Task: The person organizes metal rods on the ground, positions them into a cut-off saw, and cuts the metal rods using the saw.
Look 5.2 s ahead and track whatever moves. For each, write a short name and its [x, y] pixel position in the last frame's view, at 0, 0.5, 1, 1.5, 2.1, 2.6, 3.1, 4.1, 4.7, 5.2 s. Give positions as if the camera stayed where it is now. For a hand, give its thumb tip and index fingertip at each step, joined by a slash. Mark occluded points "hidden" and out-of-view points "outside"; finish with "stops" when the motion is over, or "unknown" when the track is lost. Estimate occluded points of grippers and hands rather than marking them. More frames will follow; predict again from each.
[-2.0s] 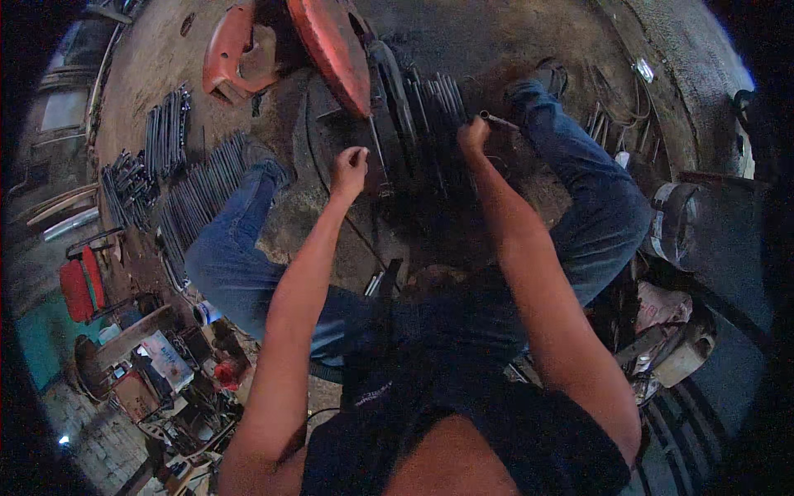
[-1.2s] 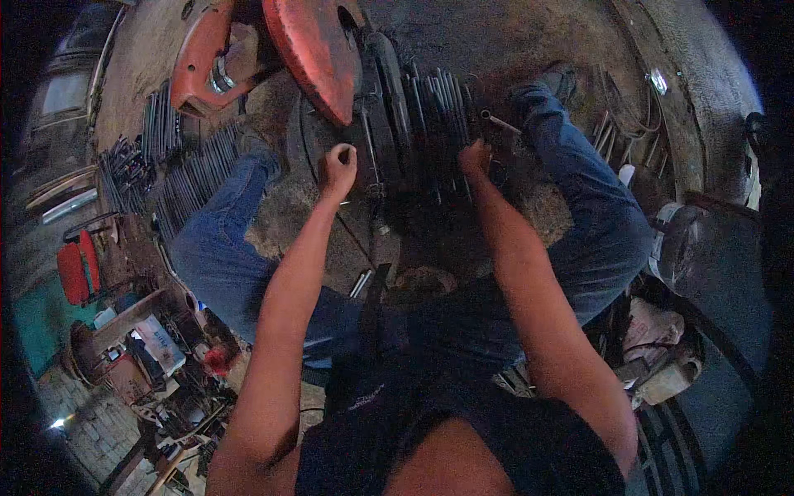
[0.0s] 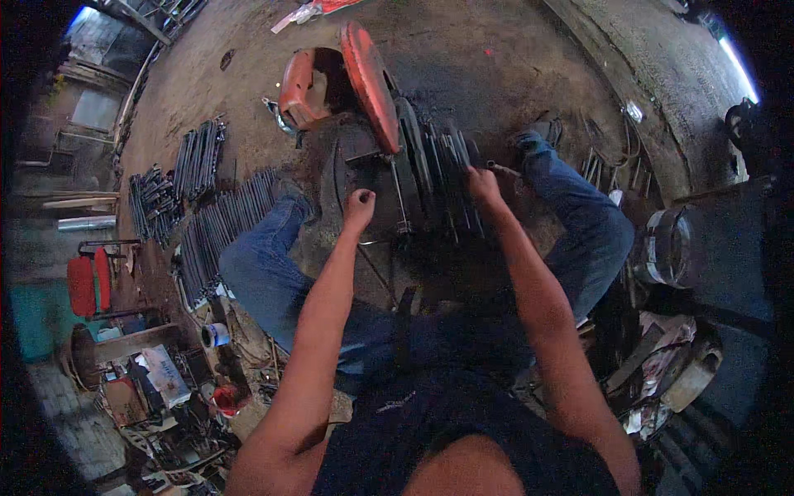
pair of thin metal rods: [473, 167] [424, 163] [427, 171] [441, 172] [433, 168] [432, 168] [429, 164] [431, 158] [433, 143] [433, 152]
left hand: [372, 194]/[368, 196] [367, 200]/[365, 204] [367, 196]/[366, 201] [364, 191]/[360, 192] [271, 118]/[271, 131] [312, 57]/[308, 72] [312, 53]/[315, 70] [307, 62]/[311, 74] [315, 64]/[308, 82] [316, 67]/[308, 72]
right hand: [464, 166]/[471, 173] [424, 170]/[427, 177] [426, 181]/[432, 184] [445, 183]/[447, 174] [438, 175]/[439, 171] [433, 169]/[437, 178] [429, 168]/[432, 178] [436, 171]/[438, 174] [436, 153]/[440, 154] [441, 171]/[443, 168]

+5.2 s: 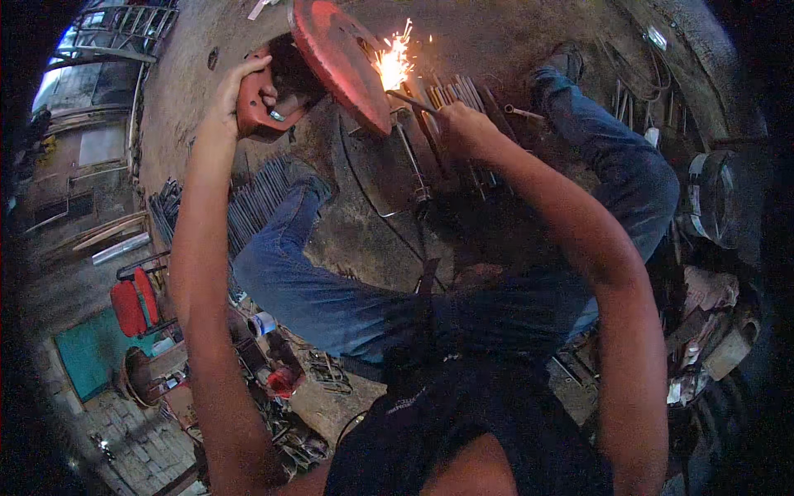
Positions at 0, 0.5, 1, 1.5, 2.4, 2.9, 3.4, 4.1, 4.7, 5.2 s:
pair of thin metal rods: [434, 112] [429, 120] [427, 134] [423, 135] [430, 134] [420, 126] [418, 130] [423, 132] [422, 131] [415, 120]
left hand: [268, 59]/[266, 63] [268, 58]/[266, 62] [266, 59]/[265, 61] [266, 59]/[267, 62] [263, 68]/[265, 77] [263, 71]/[266, 79] [262, 72]/[262, 81] [262, 73]/[259, 81] [264, 74]/[258, 82] [256, 59]/[253, 69]
right hand: [447, 132]/[449, 127] [439, 140]/[443, 140] [431, 150]/[437, 150] [428, 146]/[433, 156] [429, 133]/[438, 153] [418, 132]/[428, 144] [418, 153]/[423, 153] [431, 150]/[435, 152] [429, 149]/[434, 152] [423, 141]/[426, 141]

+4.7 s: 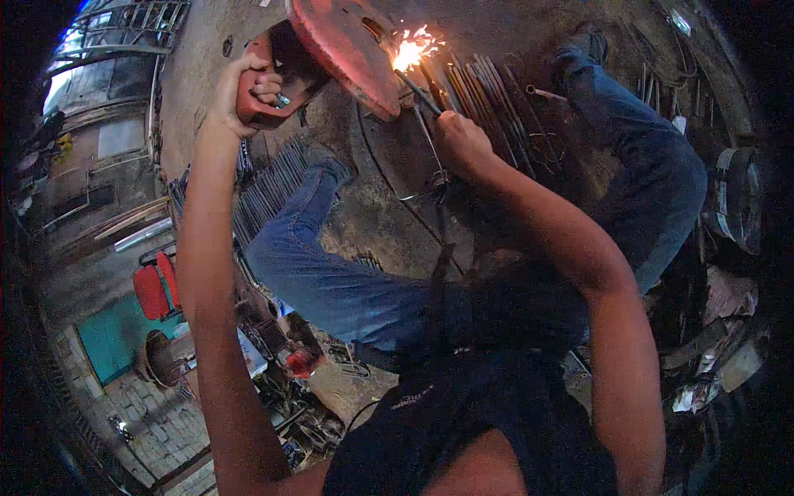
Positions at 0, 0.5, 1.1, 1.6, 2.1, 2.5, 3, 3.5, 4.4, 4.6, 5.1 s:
red cut-off saw: [345, 55] [342, 43] [333, 30] [339, 37] [336, 37] [336, 37] [337, 38] stops
pair of thin metal rods: [437, 112] [429, 101] [423, 89] [431, 111] [428, 110] [430, 107] [436, 100] stops
left hand: [265, 61]/[260, 69] [256, 47]/[254, 57] [251, 37]/[245, 46] [250, 42]/[245, 51] [251, 44]/[244, 55] [251, 43]/[245, 53] [257, 42]/[260, 50] [257, 45]/[265, 52] [262, 49]/[266, 58] [261, 49]/[258, 58] [258, 48]/[257, 57]
right hand: [445, 130]/[450, 133] [438, 122]/[441, 123] [430, 113]/[433, 115] [434, 134]/[438, 136] [434, 130]/[437, 133] [434, 128]/[440, 131] [438, 108]/[444, 109] [444, 104]/[454, 112] [439, 118]/[446, 116] [438, 115]/[447, 119] [439, 118]/[444, 125]

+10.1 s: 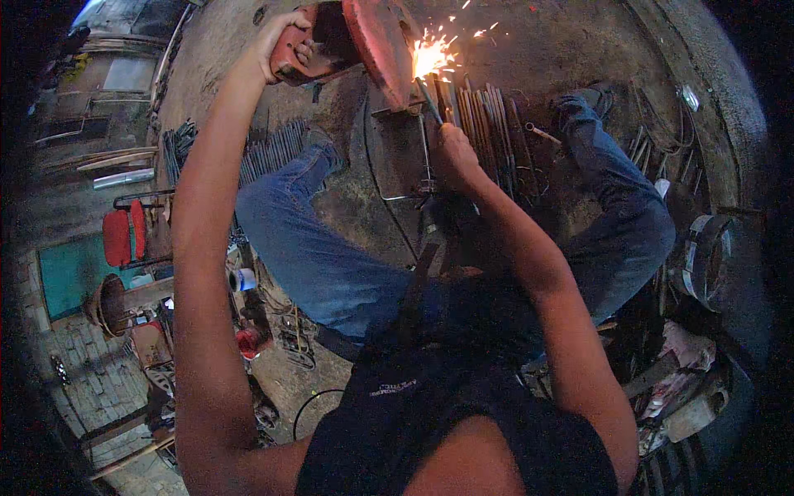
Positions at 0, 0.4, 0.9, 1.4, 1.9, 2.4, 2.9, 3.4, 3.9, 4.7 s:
right hand: [440, 138]/[445, 139] [440, 138]/[445, 139] [439, 136]/[444, 137] [440, 138]/[444, 136] [439, 137]/[444, 137] [439, 137]/[443, 135] [438, 137]/[442, 136] [435, 136]/[441, 135] [437, 123]/[435, 137] [436, 121]/[441, 135]

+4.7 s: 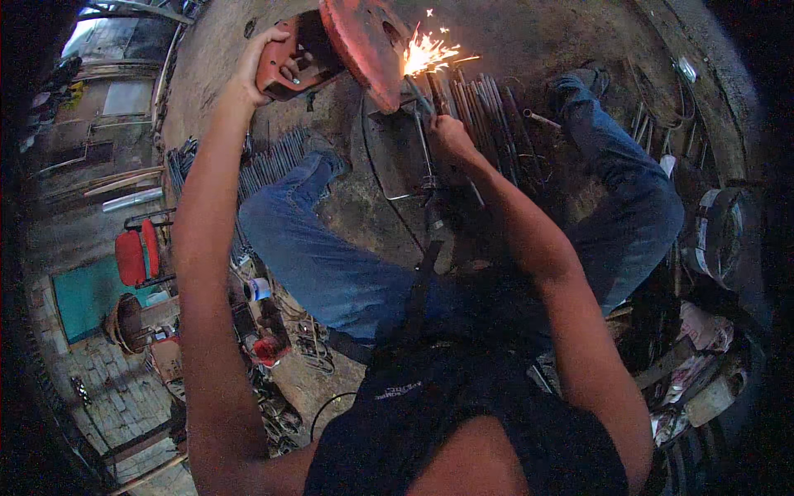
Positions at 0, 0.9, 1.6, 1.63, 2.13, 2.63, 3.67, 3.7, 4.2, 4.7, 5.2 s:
right hand: [430, 117]/[437, 130] [437, 132]/[442, 133] [435, 132]/[439, 131] [434, 132]/[439, 129] [436, 138]/[442, 134] [427, 123]/[435, 125] [432, 113]/[438, 132] [432, 112]/[438, 133] [424, 115]/[433, 136] [429, 133]/[436, 138] [438, 130]/[442, 128]

